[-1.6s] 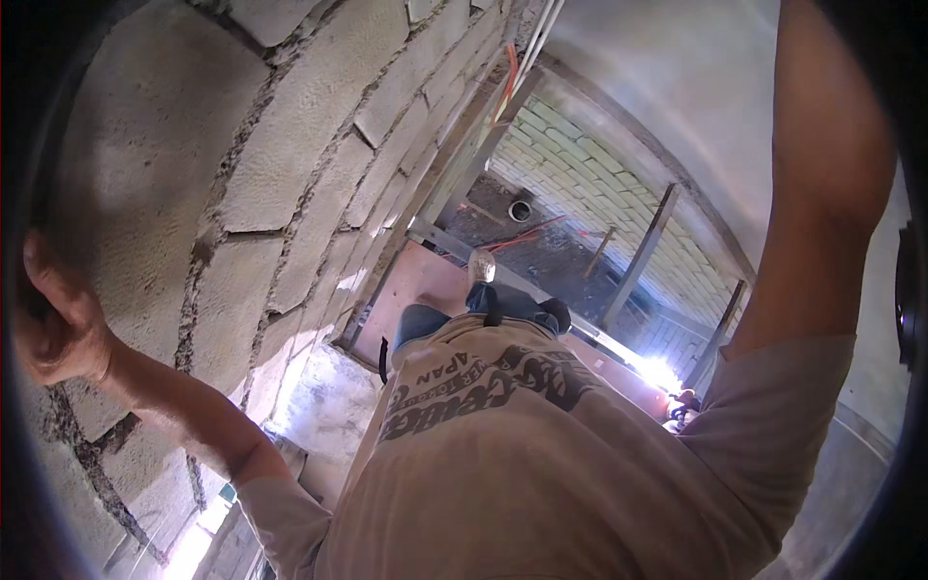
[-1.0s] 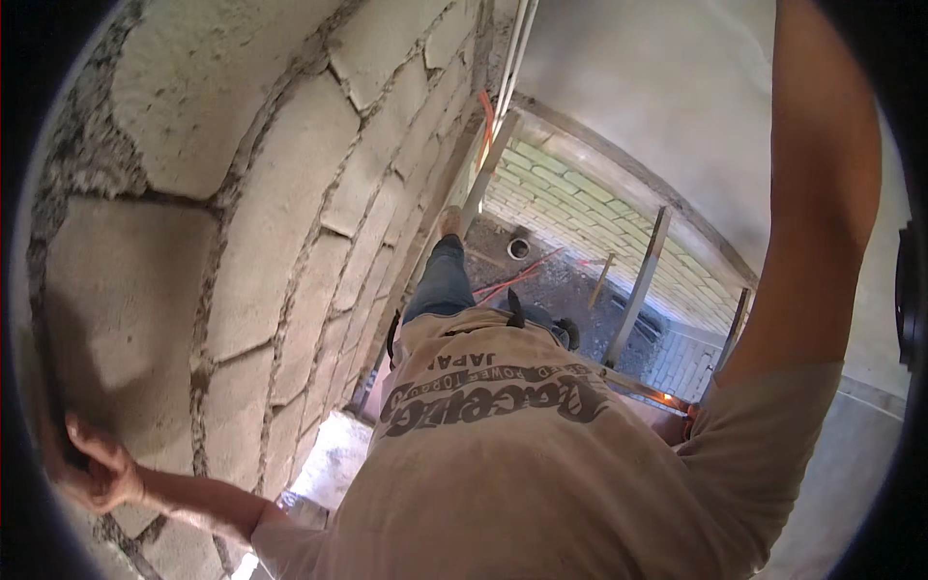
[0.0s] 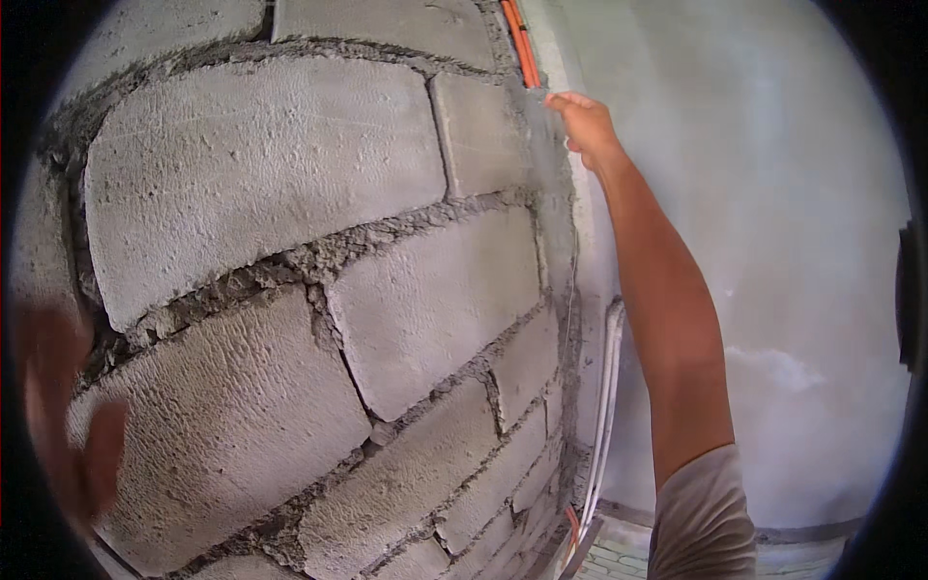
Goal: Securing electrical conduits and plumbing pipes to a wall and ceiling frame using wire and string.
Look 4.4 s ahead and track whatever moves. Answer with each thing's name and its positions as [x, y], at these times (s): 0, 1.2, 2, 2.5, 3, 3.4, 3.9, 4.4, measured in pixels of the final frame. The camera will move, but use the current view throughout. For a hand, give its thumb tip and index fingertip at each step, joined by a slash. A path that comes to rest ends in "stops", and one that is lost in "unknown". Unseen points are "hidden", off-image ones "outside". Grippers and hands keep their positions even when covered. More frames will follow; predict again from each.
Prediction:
thin white nylon string: hidden hidden hidden [355, 416] [226, 35] [360, 28] [440, 33] [477, 38]

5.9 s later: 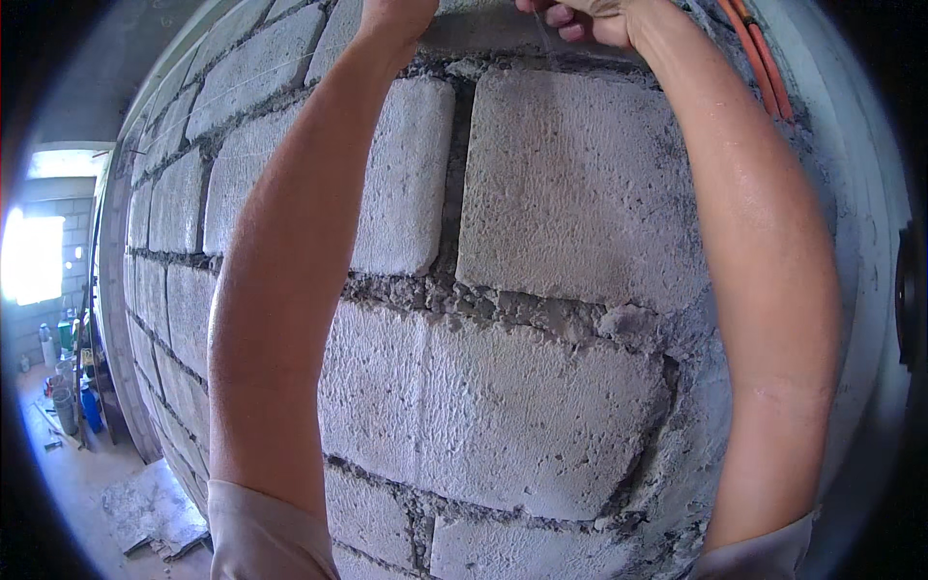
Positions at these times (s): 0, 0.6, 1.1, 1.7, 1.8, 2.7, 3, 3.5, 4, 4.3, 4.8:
thin white nylon string: [545, 36] [562, 54] [544, 57] [546, 94] [541, 62] [557, 108] [532, 108] [465, 164] [464, 129] [493, 41] [491, 14]

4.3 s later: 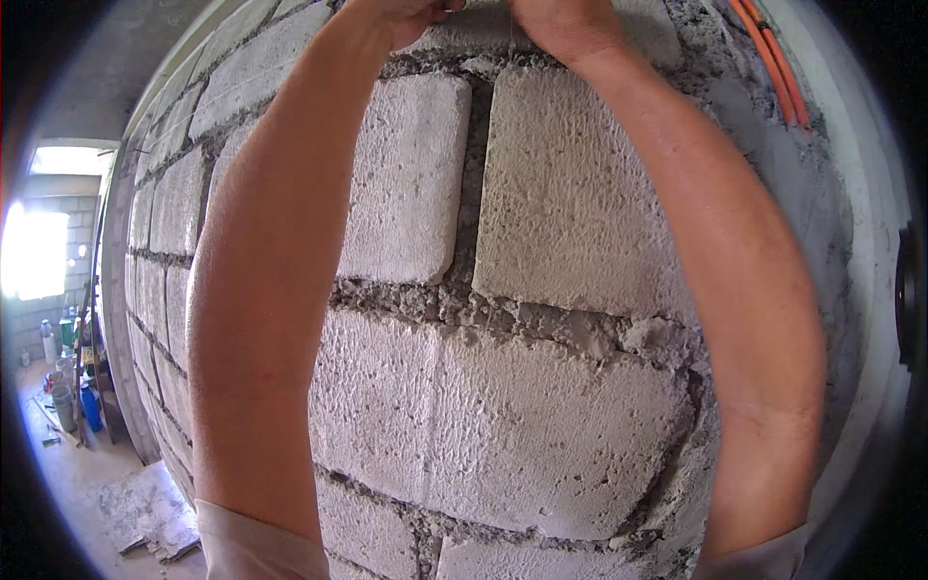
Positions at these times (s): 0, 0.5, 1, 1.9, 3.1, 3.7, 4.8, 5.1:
thin white nylon string: [510, 36] [509, 7] outside outside outside outside outside outside
right hand: outside outside outside outside outside/[625, 6] [617, 14]/[608, 13] outside/[626, 6] outside/[641, 7]

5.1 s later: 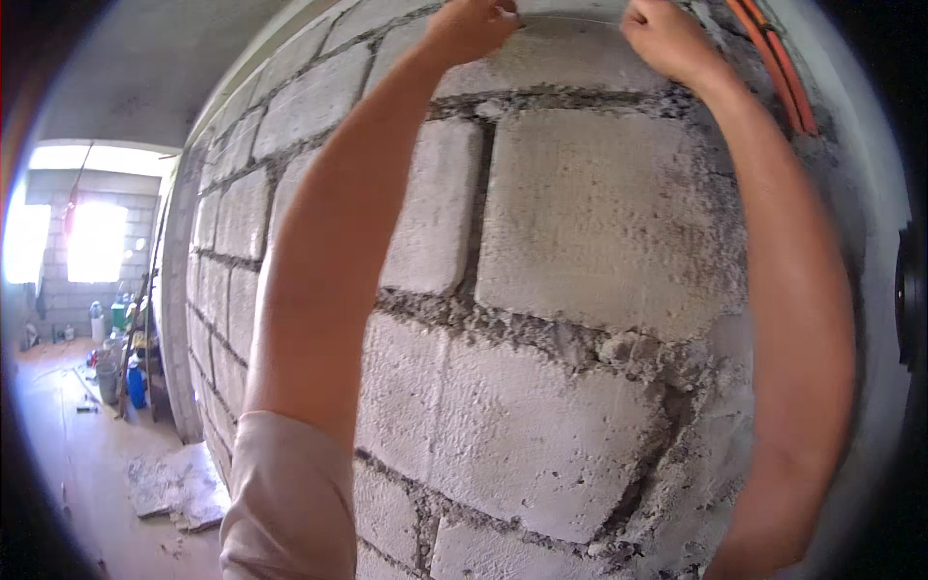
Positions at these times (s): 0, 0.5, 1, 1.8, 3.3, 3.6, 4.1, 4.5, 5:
thin white nylon string: [573, 19] [625, 61] [536, 23] [534, 26] [535, 17] [540, 27] [620, 163] [632, 197] [629, 211]
right hand: [637, 25]/[642, 33] [579, 14]/[580, 25] [549, 14]/[542, 14] [556, 19]/[547, 16] [560, 13]/[558, 14] [552, 16]/[544, 13] [549, 17]/[541, 12] [550, 7]/[550, 9] [561, 23]/[556, 21]

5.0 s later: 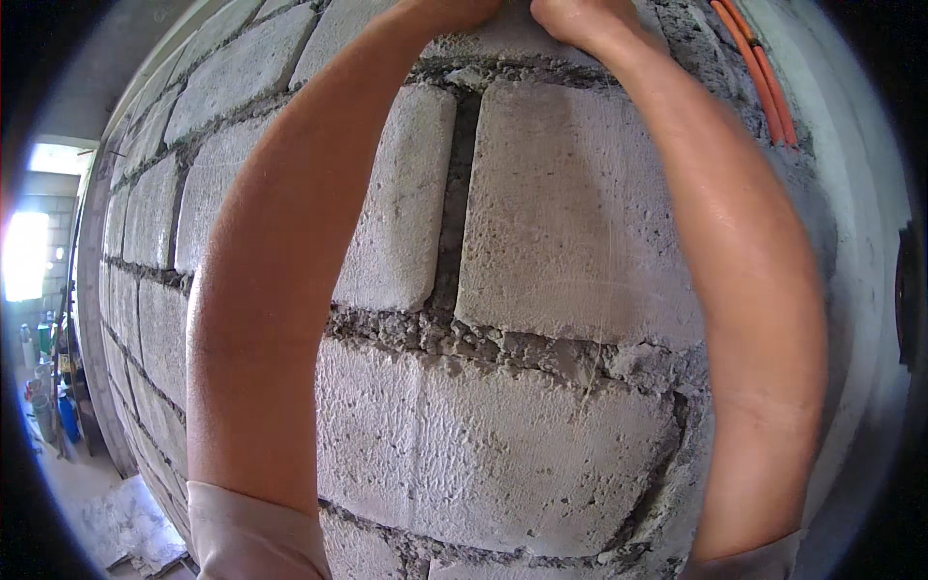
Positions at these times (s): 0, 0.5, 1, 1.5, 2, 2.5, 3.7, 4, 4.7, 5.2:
thin white nylon string: [597, 203] [604, 200] [622, 201] [629, 210] [611, 187] [594, 168] [588, 107] [578, 109] [579, 139] [580, 139]

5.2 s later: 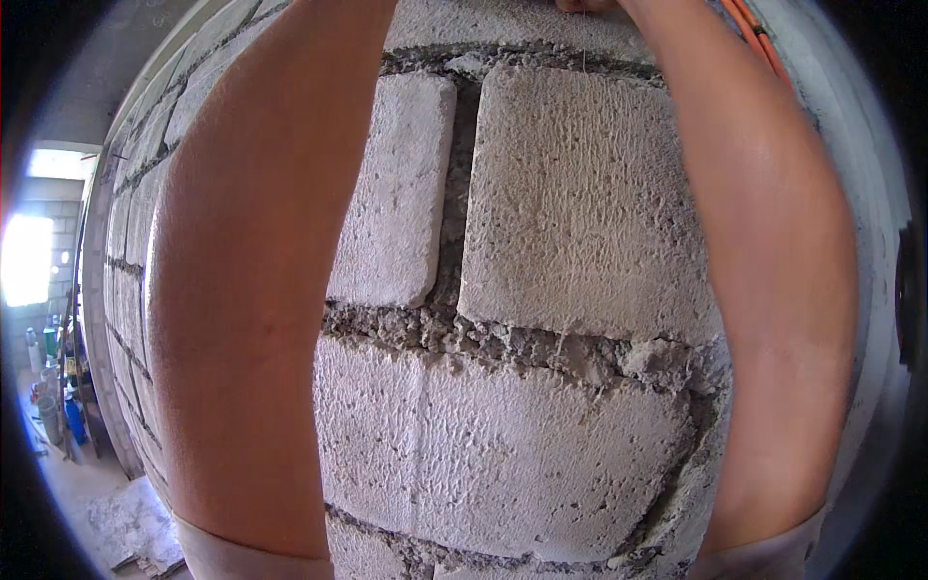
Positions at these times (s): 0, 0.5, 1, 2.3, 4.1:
thin white nylon string: [589, 130] [589, 165] hidden [613, 218] outside
left hand: outside outside outside [529, 152]/[504, 92] [354, 455]/[340, 429]
right hand: outside outside outside [615, 55]/[602, 60] outside

